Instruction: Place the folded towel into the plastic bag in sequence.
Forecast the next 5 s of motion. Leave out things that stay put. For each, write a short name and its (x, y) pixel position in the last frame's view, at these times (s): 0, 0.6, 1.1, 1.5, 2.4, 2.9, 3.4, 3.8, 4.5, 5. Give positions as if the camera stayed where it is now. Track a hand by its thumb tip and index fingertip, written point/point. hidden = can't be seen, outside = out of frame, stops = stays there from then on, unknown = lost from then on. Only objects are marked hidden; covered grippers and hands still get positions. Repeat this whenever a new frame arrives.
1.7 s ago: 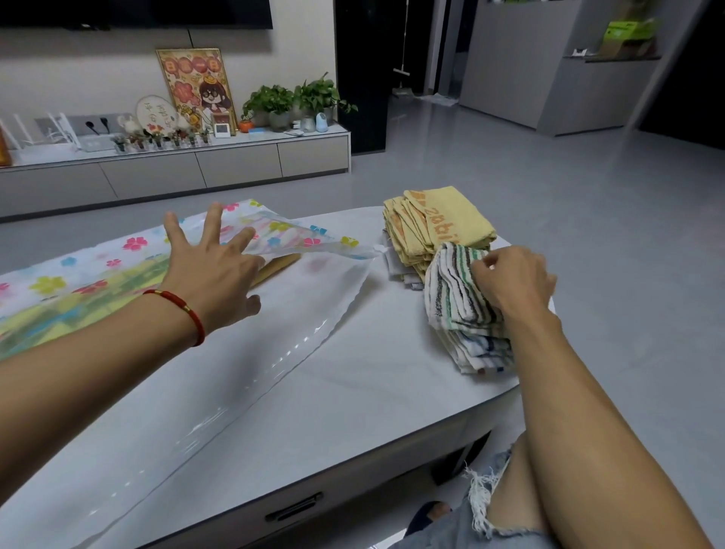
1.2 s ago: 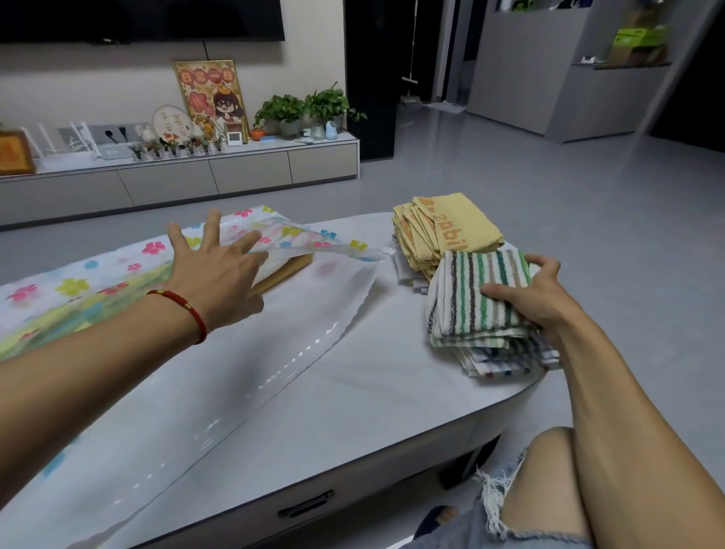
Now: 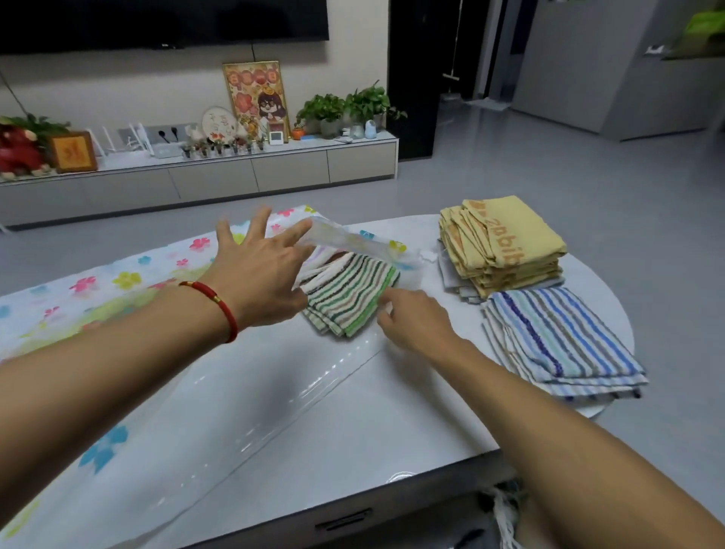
floral clear plastic bag: (181, 340) (191, 344) (178, 345) (183, 327) (196, 339) (187, 343) (167, 361) (169, 345) (179, 349) (210, 311)
blue striped towel: (561, 334) (540, 334) (492, 344) (319, 267) (341, 287) stops
white towel with red, brown and purple stripes: (606, 394) (606, 394) (606, 394) (606, 394) (606, 394) (526, 373) (299, 419) (235, 346) (241, 353) (248, 368)
left hand: (309, 291)/(315, 244) (308, 298)/(319, 252) (303, 285)/(306, 228) (290, 263)/(301, 208) (313, 300)/(324, 251) (286, 335)/(293, 293) (215, 345)/(236, 254) (216, 333)/(235, 240) (238, 334)/(258, 260) (325, 306)/(331, 249)
right hand: (383, 310)/(378, 304) (572, 331)/(577, 304) (497, 325)/(479, 298) (338, 281)/(338, 253) (495, 318)/(486, 306) (538, 373)/(527, 343) (340, 384)/(304, 356) (252, 375)/(251, 348) (258, 377)/(252, 352) (510, 222)/(501, 211)

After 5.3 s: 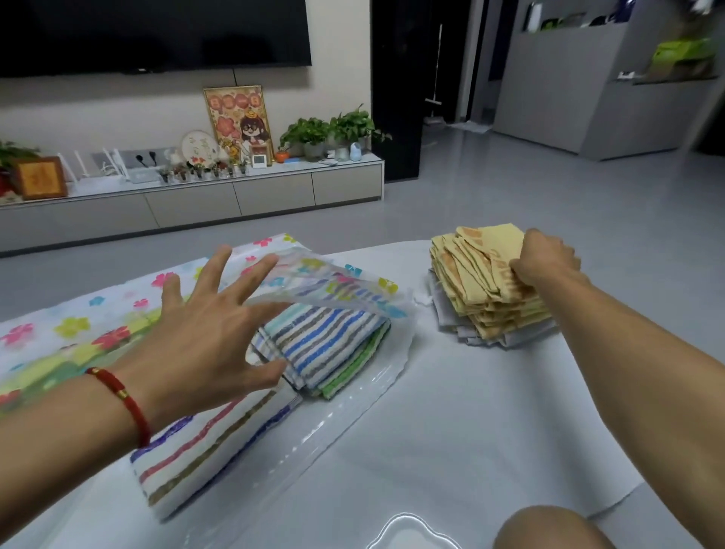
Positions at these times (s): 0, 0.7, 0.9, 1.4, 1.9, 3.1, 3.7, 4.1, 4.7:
floral clear plastic bag: (164, 368) (85, 415) (49, 425) (62, 414) (102, 398) (77, 405) (61, 425) (3, 455) (19, 455)
yellow towel with orange lettering: (489, 263) (494, 391) (290, 469) (185, 410) stops
yellow towel with orange lettering: hidden (469, 294) (469, 294) (469, 294) (469, 294) (502, 326) outside outside (36, 520)
left hand: (295, 362)/(301, 286) (147, 427)/(149, 354) (143, 374)/(122, 315) (162, 356)/(137, 311) (247, 352)/(243, 314) (142, 395)/(117, 362) outside outside outside
right hand: (522, 261)/(531, 247) (506, 344)/(446, 308) (317, 434)/(261, 382) (179, 422)/(213, 379) (480, 316)/(470, 319) (509, 309)/(487, 277) (133, 525)/(98, 472) outside outside

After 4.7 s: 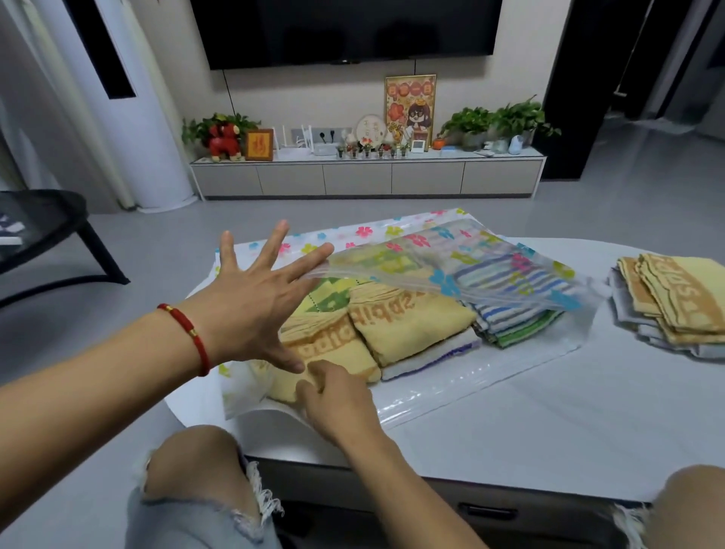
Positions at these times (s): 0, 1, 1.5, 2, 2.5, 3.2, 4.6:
floral clear plastic bag: (374, 300) (397, 297) (421, 293) (386, 299) (374, 298) (380, 290) (440, 283)
yellow towel with orange lettering: (323, 353) (312, 379) stops
yellow towel with orange lettering: (677, 294) (677, 294) (682, 296) (690, 342) (484, 398) (314, 344) (299, 353)
gray towel: (657, 334) (657, 334) (657, 334) (657, 334) (657, 334) (657, 334) (686, 305)
left hand: (305, 370)/(324, 265) (451, 333)/(462, 283) (465, 313)/(464, 281) (415, 313)/(394, 290) (347, 324)/(366, 255) (355, 307)/(367, 240) (514, 295)/(496, 263)
right hand: (306, 379)/(309, 363) (673, 313)/(654, 308) (722, 300)/outside (708, 326)/(690, 296) (493, 376)/(463, 341) (304, 363)/(297, 340) outside

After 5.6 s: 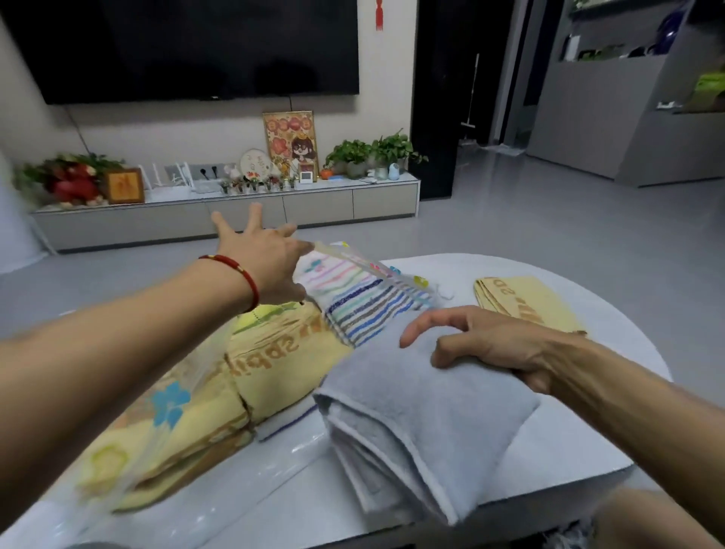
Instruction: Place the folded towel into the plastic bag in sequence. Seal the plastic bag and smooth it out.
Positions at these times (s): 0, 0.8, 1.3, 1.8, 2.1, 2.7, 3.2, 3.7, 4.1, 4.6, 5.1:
floral clear plastic bag: (232, 351) (249, 343) (285, 336) (289, 337) (248, 342) (244, 342) (241, 347) (235, 341) (260, 343) (268, 364) (287, 355)
gray towel: (425, 413) (336, 317) (343, 330) stops
yellow towel with orange lettering: (527, 303) (527, 303) (527, 303) (525, 324) (516, 379) (234, 356) (255, 364) (231, 358) stops
left hand: (311, 291)/(314, 238) (311, 293)/(324, 249) (352, 307)/(351, 282) (341, 309)/(338, 280) (288, 338)/(293, 305) (206, 317)/(219, 277) (233, 367)/(254, 322) (264, 410)/(287, 345) (269, 426)/(292, 381) (267, 481)/(274, 470) (528, 394)/(510, 366)
right hand: (439, 366)/(405, 350) (345, 324)/(360, 299) (545, 303)/(547, 297) (522, 333)/(520, 308) (508, 359)/(489, 340) (223, 370)/(232, 345) (296, 377)/(296, 351) (374, 370)/(376, 344) (372, 403)/(400, 369) (457, 391)/(454, 403) (510, 383)/(527, 385)

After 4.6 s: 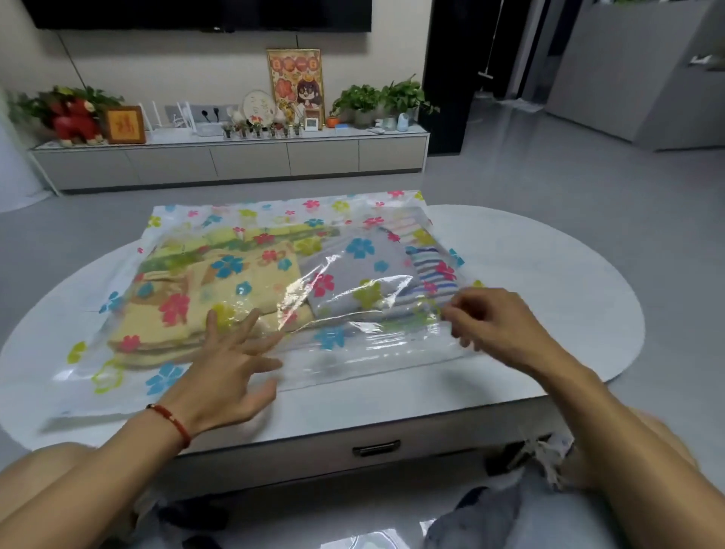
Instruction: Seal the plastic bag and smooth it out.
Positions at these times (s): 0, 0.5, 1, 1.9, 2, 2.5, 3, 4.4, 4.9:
floral clear plastic bag: (278, 283) (294, 281) (312, 277) (313, 282) (313, 282) (307, 283) (305, 285) (292, 288) (295, 287)
left hand: (277, 380)/(283, 376) (510, 324)/(497, 301) (499, 326)/(493, 324) (489, 327)/(474, 332) (482, 326)/(467, 331) (472, 326)/(459, 333) (404, 342)/(398, 340) (305, 361)/(300, 370) (228, 373)/(218, 384)
right hand: (446, 313)/(443, 323) (495, 317)/(511, 318) (499, 313)/(514, 320) (501, 318)/(537, 325) (501, 317)/(534, 329) (503, 324)/(524, 334) (510, 320)/(520, 328) (374, 371)/(355, 349) (324, 379)/(325, 353)

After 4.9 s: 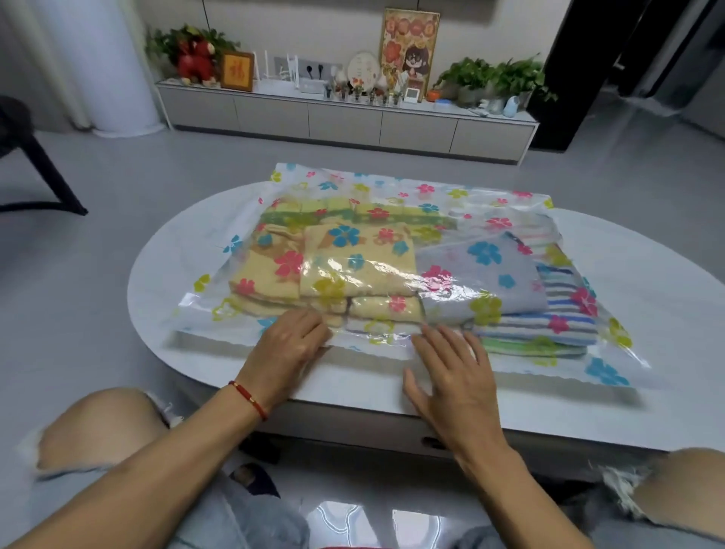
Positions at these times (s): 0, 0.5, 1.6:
left hand: (330, 334)/(318, 343) (247, 327)/(236, 338) (165, 340)/(155, 337)
right hand: (417, 366)/(422, 340) (347, 356)/(343, 338) (342, 359)/(341, 342)

